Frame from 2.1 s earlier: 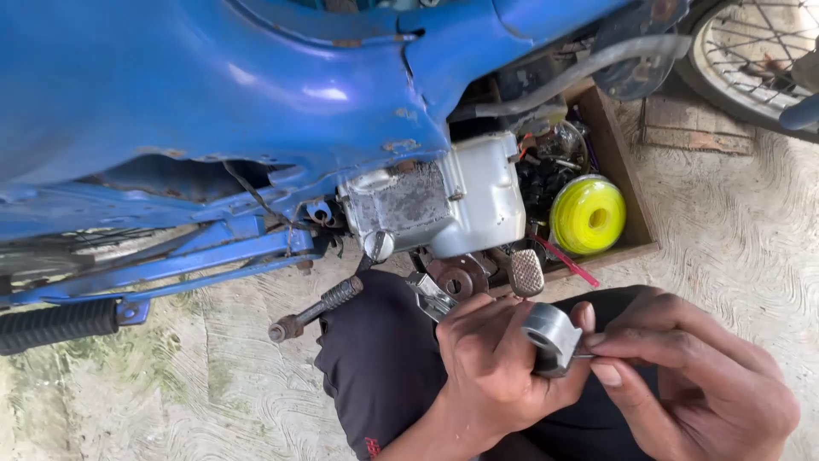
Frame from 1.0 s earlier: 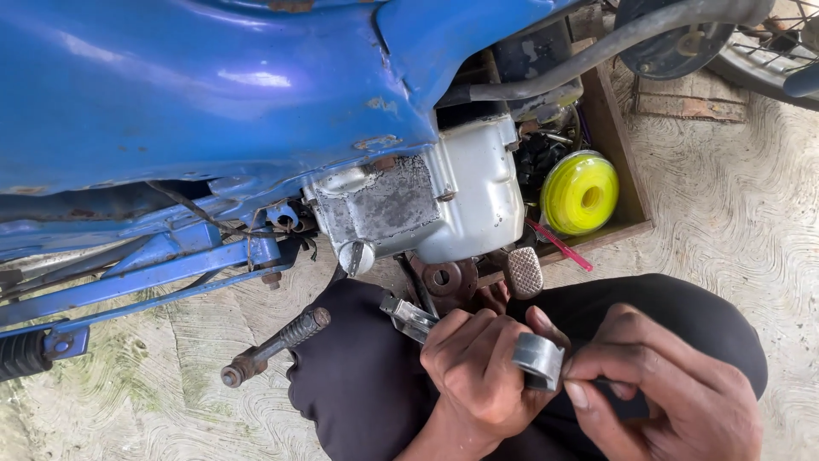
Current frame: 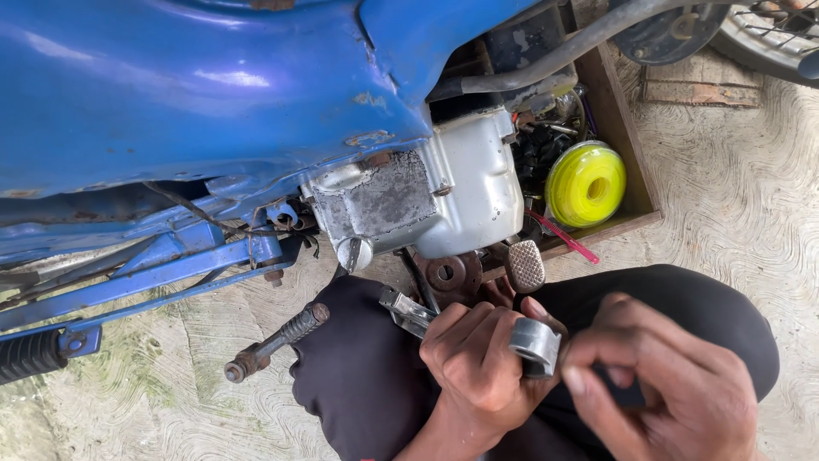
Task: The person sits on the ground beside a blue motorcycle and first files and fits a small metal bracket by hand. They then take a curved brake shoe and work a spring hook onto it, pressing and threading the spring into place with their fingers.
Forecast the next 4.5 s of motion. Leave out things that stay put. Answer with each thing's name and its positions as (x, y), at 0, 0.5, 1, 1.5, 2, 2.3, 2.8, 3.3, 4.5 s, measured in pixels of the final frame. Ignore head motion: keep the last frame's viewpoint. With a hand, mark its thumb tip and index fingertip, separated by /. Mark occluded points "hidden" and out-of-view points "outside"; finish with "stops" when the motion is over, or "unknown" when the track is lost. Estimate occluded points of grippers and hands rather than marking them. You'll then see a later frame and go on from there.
silver metal bracket with ring end: (532, 341) (535, 345) (535, 348) (532, 350) (514, 367) (529, 357) (531, 351) (533, 348) (528, 369)
small thin metal blade: hidden hidden hidden (564, 386) (575, 334) hidden hidden hidden (593, 336)
left hand: (533, 302)/(525, 334) (525, 304)/(529, 339) (528, 302)/(529, 340) (529, 304)/(528, 347) (521, 311)/(522, 364) (529, 310)/(527, 353) (525, 305)/(527, 346) (525, 303)/(525, 340) (519, 310)/(527, 361)
right hand: (567, 367)/(578, 375) (561, 391)/(568, 380) (569, 387)/(575, 377) (572, 384)/(580, 380) (587, 336)/(600, 335) (560, 391)/(569, 384) (564, 383)/(571, 378) (582, 349)/(582, 354) (607, 338)/(618, 336)

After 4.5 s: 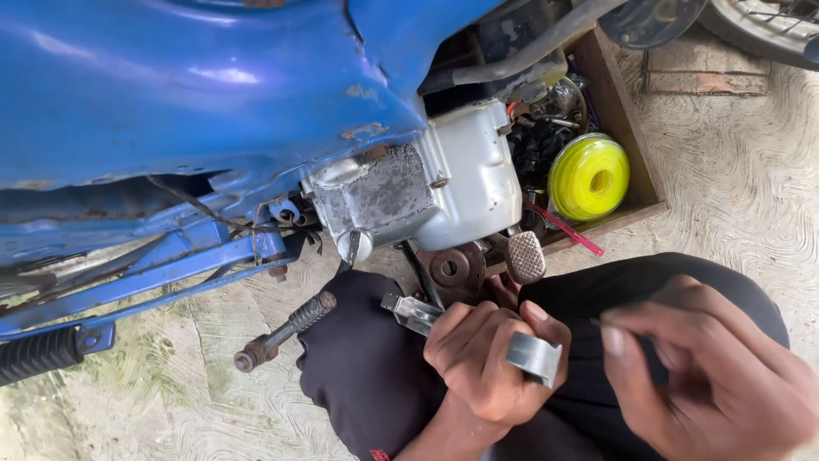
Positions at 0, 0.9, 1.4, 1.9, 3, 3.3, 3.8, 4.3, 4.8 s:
small thin metal blade: (596, 323) hidden hidden hidden (578, 360) hidden hidden hidden hidden
right hand: (611, 324)/(622, 322) (575, 362)/(581, 355) (566, 381)/(575, 382) (571, 377)/(578, 369) (589, 365)/(600, 357) (596, 318)/(602, 310) (587, 329)/(586, 329) (578, 359)/(587, 355) (578, 360)/(586, 361)

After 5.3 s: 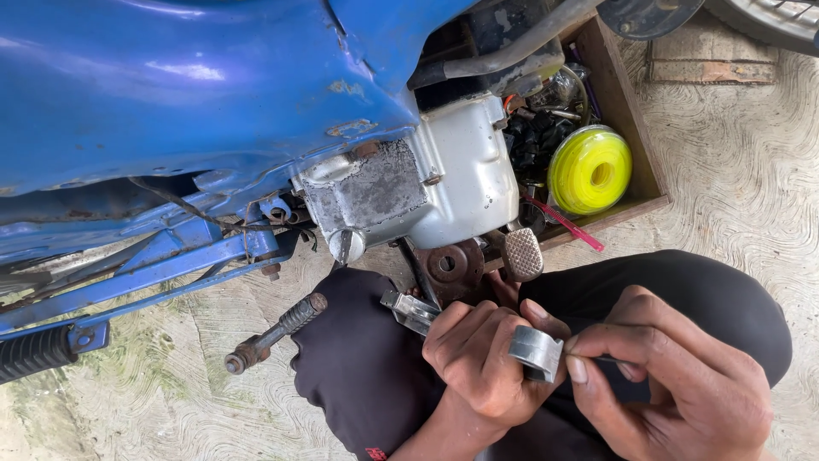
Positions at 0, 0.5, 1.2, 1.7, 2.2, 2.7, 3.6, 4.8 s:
silver metal bracket with ring end: (534, 348) (531, 346) (530, 354) (535, 347) (529, 348) (541, 348) (553, 360) (547, 355)
small thin metal blade: hidden hidden (572, 363) (571, 376) (570, 389) hidden hidden hidden
right hand: (573, 357)/(581, 356) (563, 379)/(571, 378) (580, 371)/(589, 363) (572, 369)/(580, 365) (585, 392)/(589, 386) (580, 376)/(582, 374) (580, 380)/(586, 390) (572, 371)/(596, 394)

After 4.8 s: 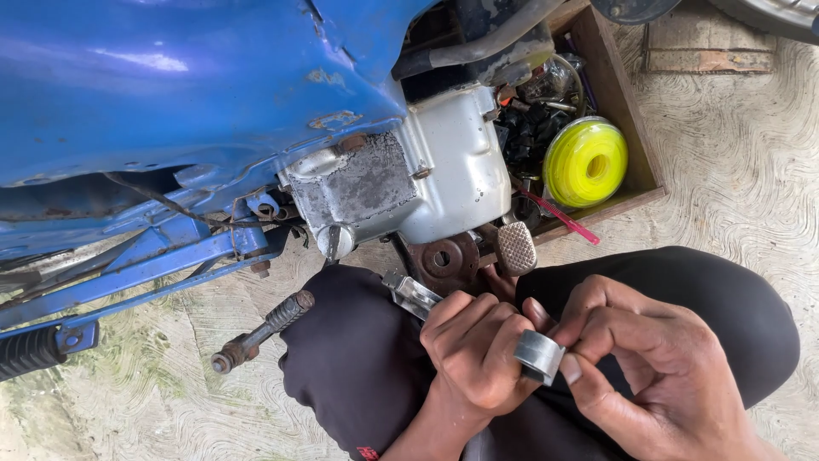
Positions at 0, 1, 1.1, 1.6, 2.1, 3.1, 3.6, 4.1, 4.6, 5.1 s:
silver metal bracket with ring end: (537, 352) (523, 338) (524, 337) (534, 347) (538, 342) (539, 336) (550, 346) (543, 332) (550, 343) (551, 339)
left hand: (534, 305)/(522, 336) (535, 300)/(523, 336) (552, 307)/(523, 326) (533, 298)/(518, 335) (519, 284)/(520, 316) (531, 288)/(523, 326) (537, 290)/(529, 321) (538, 283)/(528, 317) (534, 285)/(527, 322) (531, 285)/(528, 319)
right hand: (562, 367)/(586, 392) (566, 365)/(574, 388) (566, 379)/(576, 401) (561, 391)/(574, 413) (564, 358)/(582, 374) (564, 371)/(576, 391) (573, 360)/(595, 382) (565, 351)/(587, 374) (559, 387)/(575, 403) (555, 392)/(569, 398)

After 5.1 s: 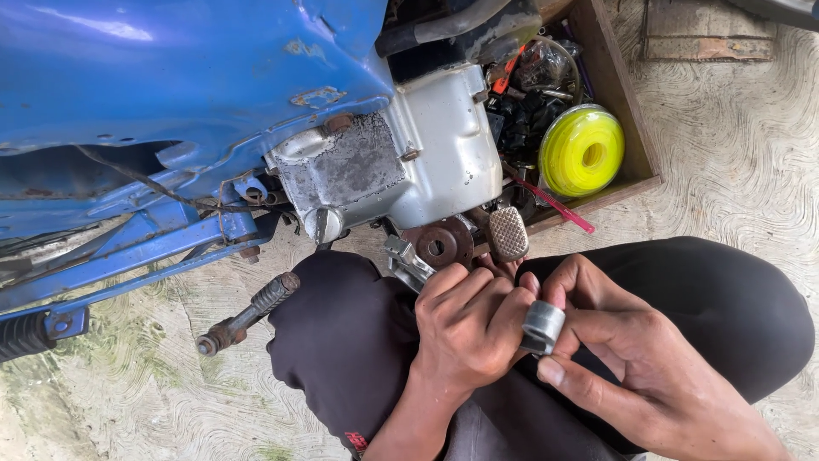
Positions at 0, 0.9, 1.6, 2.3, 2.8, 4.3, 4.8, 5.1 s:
silver metal bracket with ring end: (543, 323) (553, 336) (540, 325) (542, 326) (549, 332) (525, 313) stops
small thin metal blade: hidden hidden hidden hidden hidden (580, 322) (560, 338) (560, 337)
left hand: (523, 269)/(519, 303) (524, 270)/(522, 309) (525, 269)/(521, 304) (528, 272)/(521, 310) (528, 273)/(526, 302) (513, 263)/(515, 300) (514, 262)/(520, 290) (510, 259)/(517, 286)
right hand: (545, 376)/(559, 383) (559, 373)/(574, 389) (551, 367)/(568, 390) (561, 346)/(586, 371) (564, 361)/(578, 383) (591, 324)/(583, 303) (568, 349)/(572, 332) (562, 330)/(570, 323)

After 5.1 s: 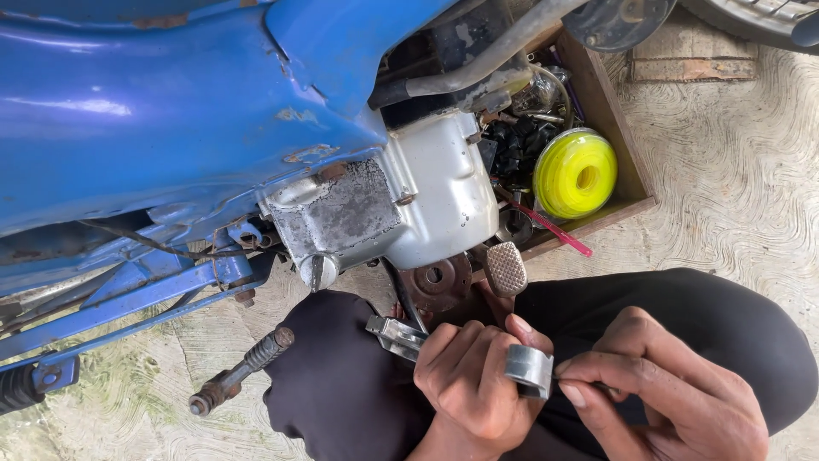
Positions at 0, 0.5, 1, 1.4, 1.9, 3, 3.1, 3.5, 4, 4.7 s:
silver metal bracket with ring end: (527, 366) (521, 365) (522, 356) (524, 353) (536, 371) (444, 375) (454, 371) (490, 358) (508, 333) (531, 305)
small thin metal blade: (562, 394) (562, 393) (562, 392) (581, 379) (605, 363) hidden hidden hidden hidden hidden
red-handled wire brush: (552, 228) (552, 228) (552, 228) (552, 228) (552, 228) (552, 228) (552, 228) (543, 219) (688, 301) (615, 318)
left hand: (508, 314)/(517, 344) (508, 315)/(520, 361) (523, 318)/(524, 355) (534, 320)/(524, 359) (568, 336)/(535, 380) (517, 391)/(488, 406) (525, 387)/(495, 404) (548, 364)/(504, 404) (545, 333)/(521, 364) (581, 318)/(555, 333)
right hand: (563, 385)/(571, 378) (554, 390)/(564, 387) (567, 399)/(579, 387) (572, 355)/(576, 359) (621, 364)/(620, 366) (723, 213)/(723, 210) (630, 209)/(622, 200) (563, 235)/(552, 223) (748, 259)/(729, 278) (690, 265)/(689, 269)

